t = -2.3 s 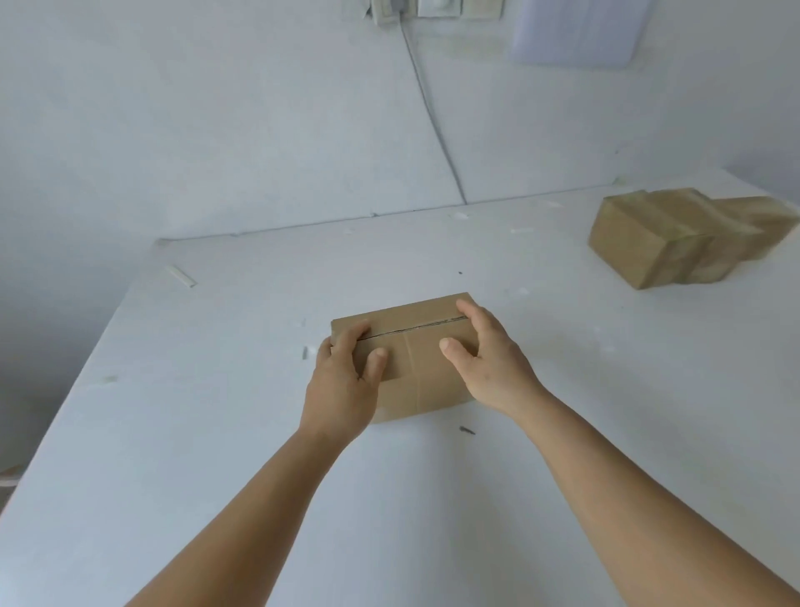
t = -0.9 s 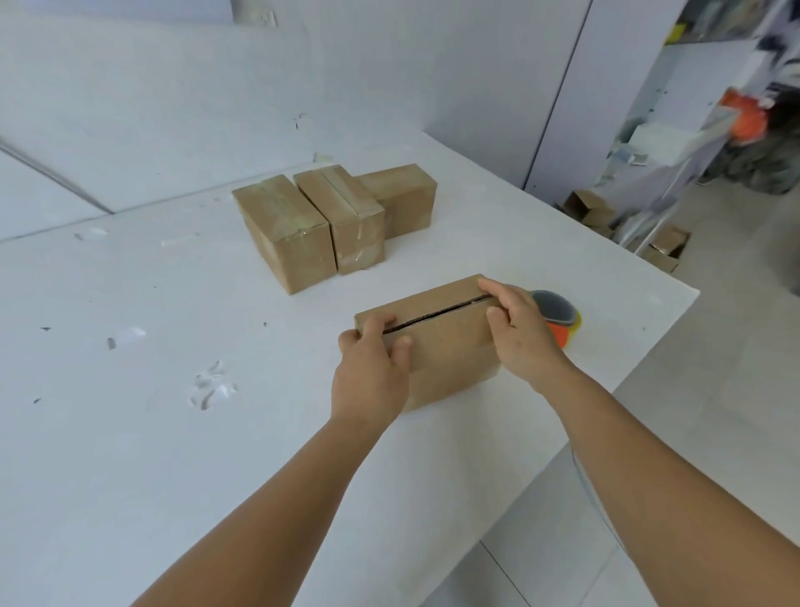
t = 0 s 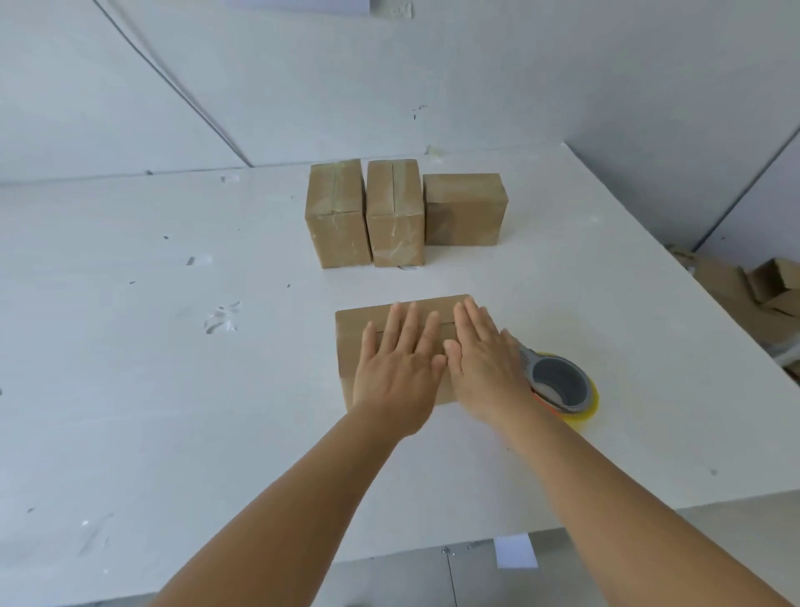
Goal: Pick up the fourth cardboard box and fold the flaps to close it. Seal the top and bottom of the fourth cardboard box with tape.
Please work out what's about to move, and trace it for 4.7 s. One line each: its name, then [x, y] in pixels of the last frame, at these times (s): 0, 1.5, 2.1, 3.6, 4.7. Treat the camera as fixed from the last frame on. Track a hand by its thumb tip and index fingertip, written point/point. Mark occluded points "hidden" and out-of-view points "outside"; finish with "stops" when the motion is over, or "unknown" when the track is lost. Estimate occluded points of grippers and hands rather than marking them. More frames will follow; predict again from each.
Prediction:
brown cardboard box: [406, 350] [404, 352] [393, 356] [431, 357] [423, 350]
orange tape dispenser with tape roll: [555, 386] [410, 277] [387, 288] [359, 306] [414, 290]
left hand: [438, 349]/[428, 304] [378, 346]/[359, 318] [337, 301]/[345, 306] [351, 349]/[337, 353] [371, 368]/[368, 308]
right hand: [449, 337]/[459, 298] [412, 228]/[420, 259] [375, 240]/[394, 268] [325, 272]/[362, 290] [391, 272]/[424, 278]

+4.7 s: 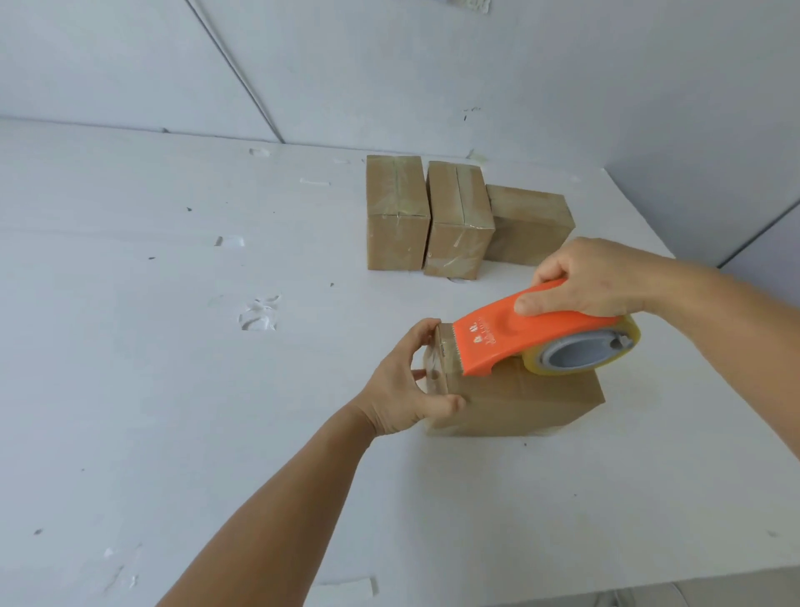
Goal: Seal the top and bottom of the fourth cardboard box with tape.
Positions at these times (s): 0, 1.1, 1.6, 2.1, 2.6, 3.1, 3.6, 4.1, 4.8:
brown cardboard box: [512, 386] [521, 380] [524, 370] [515, 370] [504, 368] [491, 369] [481, 365] [489, 372] [482, 375]
orange tape dispenser with tape roll: [545, 330] [688, 344] [695, 358] [710, 367] [743, 374] [647, 393] [651, 421] stops
left hand: [462, 402]/[450, 331] [506, 399]/[500, 335] [540, 408]/[527, 330] [603, 397]/[619, 334] [603, 402]/[626, 353] [597, 405]/[594, 373] [550, 366]/[552, 321] [453, 364]/[421, 335] [445, 339]/[428, 336]
right hand: [510, 303]/[534, 312] [639, 315]/[690, 331] [653, 330]/[678, 348] [675, 342]/[709, 362] [675, 356]/[728, 353] [630, 380]/[649, 385] [566, 357]/[565, 330] [557, 359]/[548, 332] [553, 371]/[520, 384]

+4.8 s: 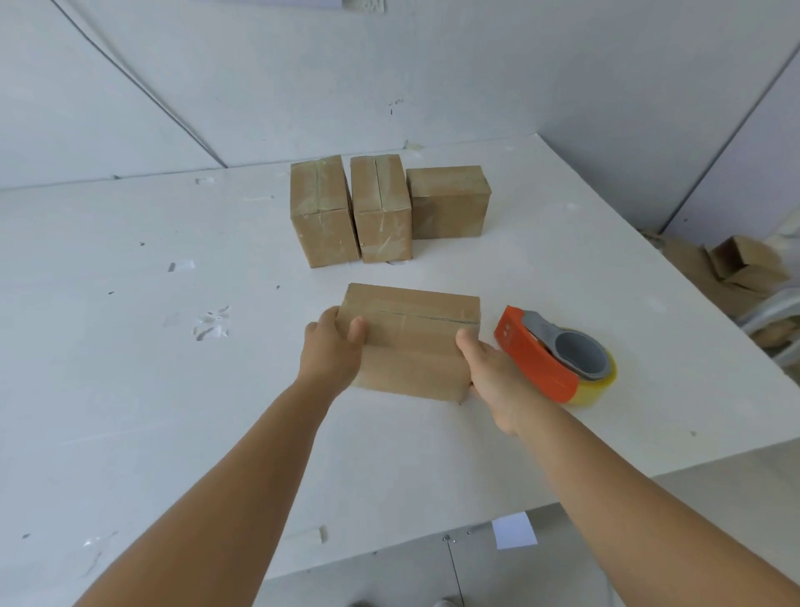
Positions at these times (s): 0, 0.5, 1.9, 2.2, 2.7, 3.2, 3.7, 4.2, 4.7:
brown cardboard box: [410, 340] [418, 347] [422, 356] [422, 356] [422, 356] [422, 356] [422, 356] [422, 356] [416, 351]
orange tape dispenser with tape roll: [556, 357] [556, 357] [475, 254] [428, 250] [429, 231] [466, 236] [490, 234] [473, 268] [472, 271]
left hand: [360, 312]/[353, 314] [402, 321]/[357, 281] [388, 250]/[413, 254] [360, 251]/[373, 259] [362, 248]/[363, 261] [339, 278]/[345, 291] [335, 283]/[341, 293] [345, 302]/[353, 312] [393, 270]/[382, 248]
right hand: [457, 322]/[444, 342] [452, 343]/[465, 324] [472, 220]/[466, 222] [423, 213]/[418, 215] [405, 203]/[419, 210] [439, 218]/[455, 229] [463, 215]/[476, 230] [442, 255]/[462, 260] [442, 256]/[457, 263]

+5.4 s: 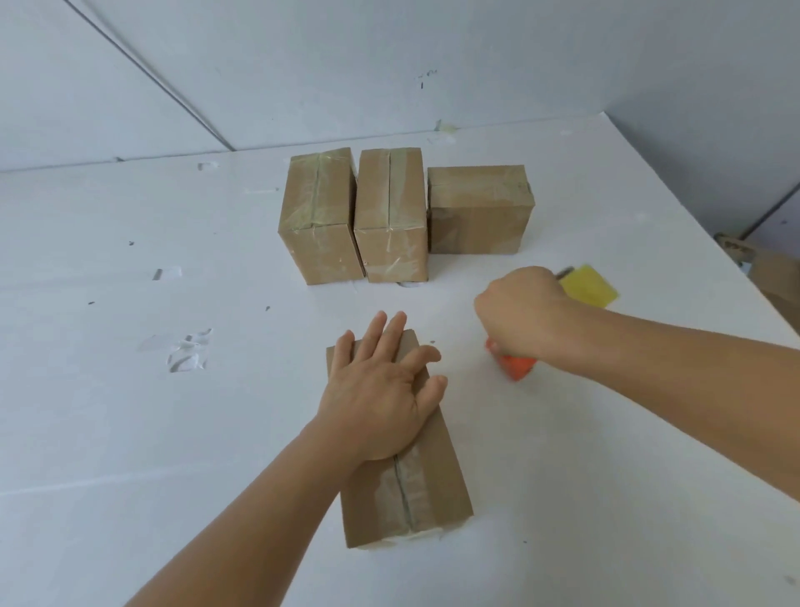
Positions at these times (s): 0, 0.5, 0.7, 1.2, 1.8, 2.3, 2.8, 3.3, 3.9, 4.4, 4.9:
brown cardboard box: [399, 438] [406, 446] [412, 438] [412, 441] [415, 435] [396, 394] stops
orange tape dispenser with tape roll: [550, 323] [514, 372] [527, 373] [527, 373] [527, 373] [527, 373] [514, 376] [574, 397] [527, 471] [491, 462] [599, 429]
left hand: [442, 372]/[443, 350] [450, 366]/[438, 300] [360, 363]/[332, 313] [369, 380]/[358, 311] [375, 407]/[319, 353] [382, 410]/[352, 345] [400, 419]/[403, 377] [396, 417]/[398, 371] [398, 452]/[411, 459] [361, 427]/[365, 450] [287, 426]/[294, 437]
right hand: [486, 330]/[498, 321] [478, 376]/[503, 355] [440, 340]/[461, 303] [379, 374]/[373, 307] [391, 378]/[420, 328] [401, 384]/[428, 338] [502, 406]/[516, 352] [598, 360]/[579, 375] [525, 404]/[516, 429] [458, 418]/[472, 413] [553, 398]/[571, 396]

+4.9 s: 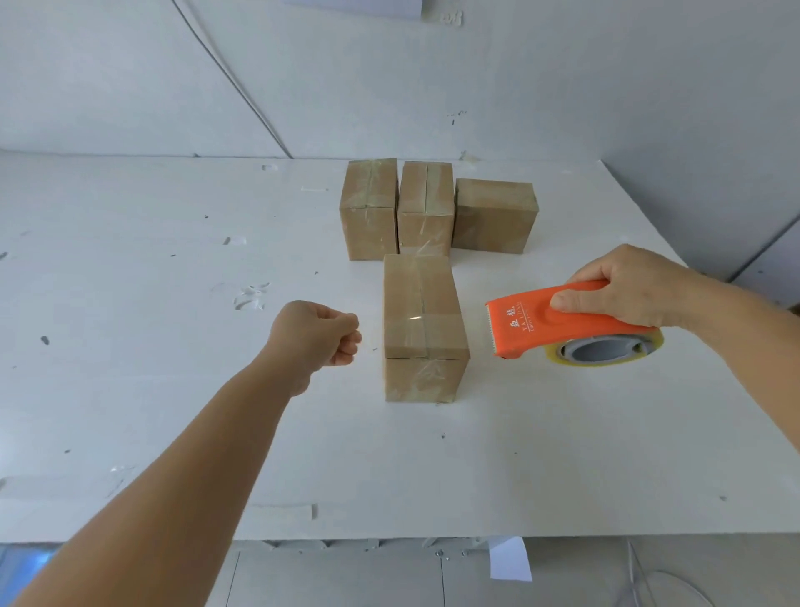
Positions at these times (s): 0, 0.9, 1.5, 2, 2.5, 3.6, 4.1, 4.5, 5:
orange tape dispenser with tape roll: [572, 324] [543, 356] [535, 362] [581, 357] [554, 361] [548, 381] stops
left hand: [353, 320]/[355, 331] [374, 348]/[376, 361] [420, 337]/[441, 313] [456, 381]/[477, 331] [466, 389]/[474, 359] [374, 369]/[393, 339] [411, 369]/[401, 344] [402, 363]/[396, 350] [383, 359]/[395, 338]
right hand: [543, 300]/[555, 309] [515, 331]/[529, 338] [512, 334]/[523, 342] [568, 332]/[569, 339] [535, 341]/[560, 340] [461, 366]/[456, 325] [424, 376]/[450, 329] [437, 364]/[457, 331] [451, 349]/[456, 320]

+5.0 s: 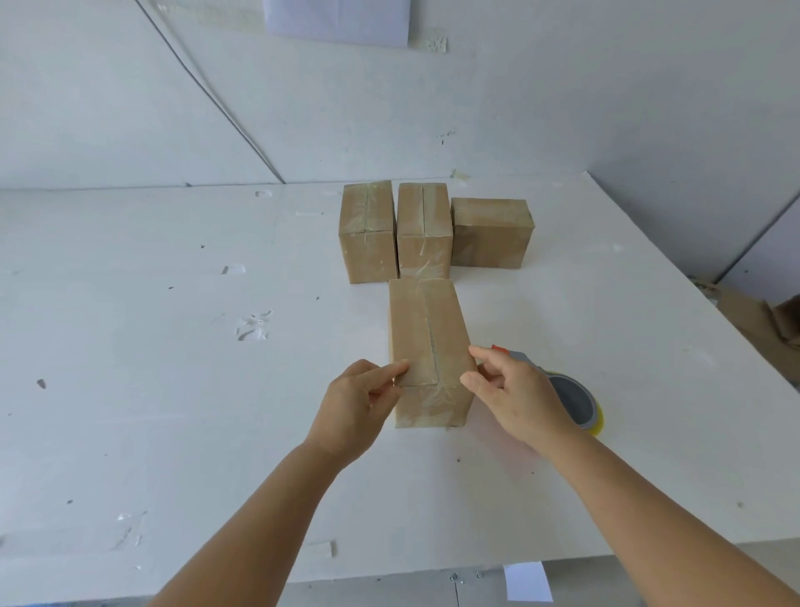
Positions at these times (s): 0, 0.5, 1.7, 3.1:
brown cardboard box: [430, 353] [431, 354] [313, 307] [319, 220]
left hand: [395, 386]/[406, 363] [405, 390]/[411, 373] [305, 331]/[296, 328] [303, 251]/[300, 216]
right hand: [463, 372]/[466, 342] [465, 377]/[463, 371] [346, 328]/[348, 336] [351, 247]/[335, 211]

